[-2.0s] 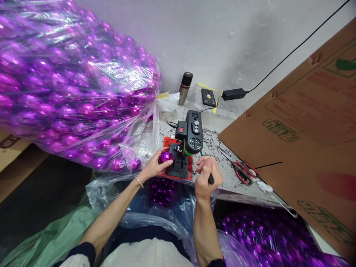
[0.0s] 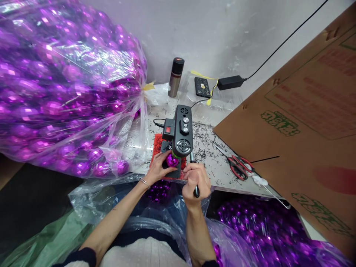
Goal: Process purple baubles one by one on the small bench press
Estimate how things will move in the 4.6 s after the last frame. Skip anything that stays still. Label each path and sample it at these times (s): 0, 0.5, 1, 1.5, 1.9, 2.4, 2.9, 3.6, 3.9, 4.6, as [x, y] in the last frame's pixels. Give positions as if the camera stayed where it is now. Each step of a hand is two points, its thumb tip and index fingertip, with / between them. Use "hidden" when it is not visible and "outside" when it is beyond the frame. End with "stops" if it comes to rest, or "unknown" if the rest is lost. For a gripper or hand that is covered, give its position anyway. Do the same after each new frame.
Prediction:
press lever with black grip: [196, 191] [195, 192] [190, 192] [189, 191] [184, 188] [197, 191] [193, 190] [192, 190] [193, 190] [197, 189]
shiny purple bauble: [172, 160] [172, 160] [172, 160] [173, 160] [173, 159] [168, 176] hidden hidden hidden hidden
shiny purple bauble: hidden hidden hidden hidden hidden hidden hidden [126, 139] [143, 156] [167, 162]
left hand: [175, 168]/[173, 153] [175, 166]/[171, 152] [175, 168]/[172, 154] [175, 167]/[172, 153] [176, 167]/[173, 153] [171, 184]/[169, 163] [127, 150]/[126, 143] [137, 142]/[131, 132] [151, 151]/[148, 145] [173, 166]/[170, 154]
right hand: [191, 172]/[182, 180] [191, 174]/[182, 180] [189, 177]/[179, 181] [189, 179]/[179, 181] [185, 178]/[178, 181] [194, 172]/[184, 181] [192, 174]/[181, 181] [191, 174]/[181, 181] [193, 174]/[182, 182] [194, 172]/[183, 181]

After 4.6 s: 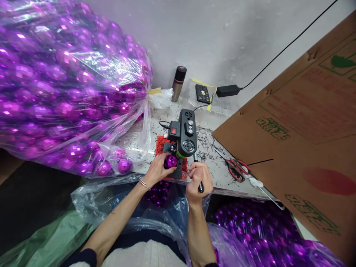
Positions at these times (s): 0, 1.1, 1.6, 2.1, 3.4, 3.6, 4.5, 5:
press lever with black grip: [200, 186] [199, 188] [196, 188] [192, 189] [197, 189] stops
shiny purple bauble: [171, 162] [172, 158] [175, 161] [175, 162] [142, 196] hidden hidden hidden
shiny purple bauble: hidden hidden hidden hidden hidden [119, 154] [140, 149] [157, 161]
left hand: [174, 167]/[171, 156] [174, 166]/[171, 153] [175, 168]/[173, 154] [176, 168]/[173, 154] [129, 147]/[134, 144] [120, 147]/[123, 144] [141, 148]/[142, 139] [162, 162]/[154, 155]
right hand: [198, 170]/[187, 179] [196, 171]/[187, 179] [194, 173]/[184, 179] [194, 178]/[182, 180] [196, 172]/[185, 181] stops

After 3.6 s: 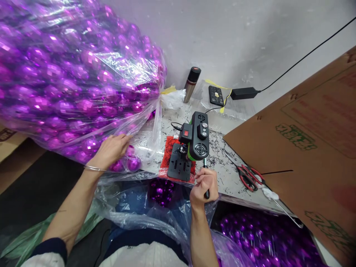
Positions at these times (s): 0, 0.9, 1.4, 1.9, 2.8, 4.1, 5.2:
shiny purple bauble: [130, 151] [151, 148] [166, 161] [177, 161] [183, 162] [182, 163] hidden
left hand: [131, 144]/[133, 141] [151, 147]/[152, 138] [171, 163]/[163, 154] [180, 167]/[176, 154] [184, 169]/[181, 155] [184, 170]/[183, 156] [137, 131]/[139, 125]

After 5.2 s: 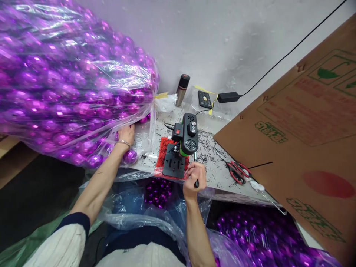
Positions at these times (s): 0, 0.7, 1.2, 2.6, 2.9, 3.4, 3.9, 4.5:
shiny purple bauble: hidden [162, 155] [172, 158] [178, 158] [177, 159] [177, 159] [166, 186] hidden
left hand: [132, 133]/[134, 127] [167, 156]/[164, 148] [174, 162]/[170, 153] [181, 167]/[176, 154] [180, 166]/[176, 154] [180, 164]/[176, 153] [154, 148]/[152, 137] [151, 136]/[145, 128]

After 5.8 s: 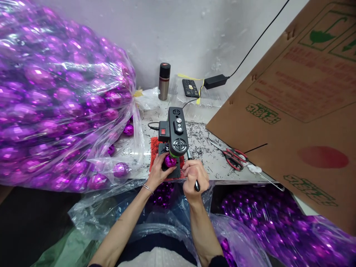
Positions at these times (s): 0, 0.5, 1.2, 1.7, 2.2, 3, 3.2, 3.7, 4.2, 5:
press lever with black grip: [196, 185] [190, 187] [186, 186] [196, 185] [193, 186] [202, 182] [201, 183] [199, 186] [191, 188] [199, 184]
shiny purple bauble: [170, 161] [170, 161] [170, 162] [168, 173] [168, 173] hidden hidden hidden hidden hidden
shiny purple bauble: [128, 130] [128, 130] [128, 130] [128, 130] [129, 128] [161, 158] [167, 160] [171, 160] [171, 161] [168, 163]
left hand: [174, 166]/[170, 154] [175, 167]/[170, 155] [175, 166]/[170, 154] [157, 167]/[157, 157] [138, 132]/[130, 124] [166, 162]/[160, 153] [171, 165]/[165, 154] [174, 167]/[169, 155] [175, 167]/[169, 155] [175, 171]/[171, 158]
right hand: [191, 169]/[183, 177] [189, 176]/[180, 179] [187, 177]/[179, 180] [192, 168]/[184, 179] [191, 169]/[182, 179] [196, 162]/[186, 175] [195, 164]/[186, 176] [194, 167]/[185, 178] [190, 176]/[180, 180] [192, 168]/[184, 178]

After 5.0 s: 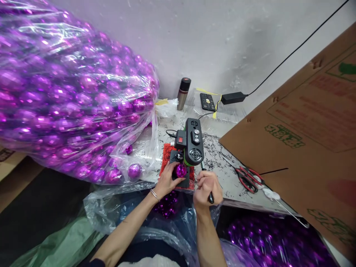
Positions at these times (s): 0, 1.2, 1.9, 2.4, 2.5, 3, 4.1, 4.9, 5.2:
press lever with black grip: [211, 197] [213, 195] [210, 196] [209, 197] [207, 198] [200, 199] [197, 197] [204, 198] [204, 197]
shiny purple bauble: hidden [164, 158] [184, 167] [186, 167] [186, 167] [185, 166] [183, 168] [171, 191] [171, 191]
left hand: [184, 180]/[181, 166] [157, 158]/[159, 152] [180, 174]/[178, 163] [182, 174]/[180, 162] [183, 174]/[180, 163] [185, 176]/[180, 164] [185, 175]/[181, 162] [150, 136]/[153, 127] [152, 136]/[147, 126]
right hand: [205, 179]/[195, 188] [208, 175]/[198, 186] [205, 177]/[196, 186] [204, 179]/[195, 186] [204, 180]/[194, 187] [200, 186]/[190, 189] [200, 186]/[189, 190] [203, 181]/[193, 190] [202, 181]/[193, 189]

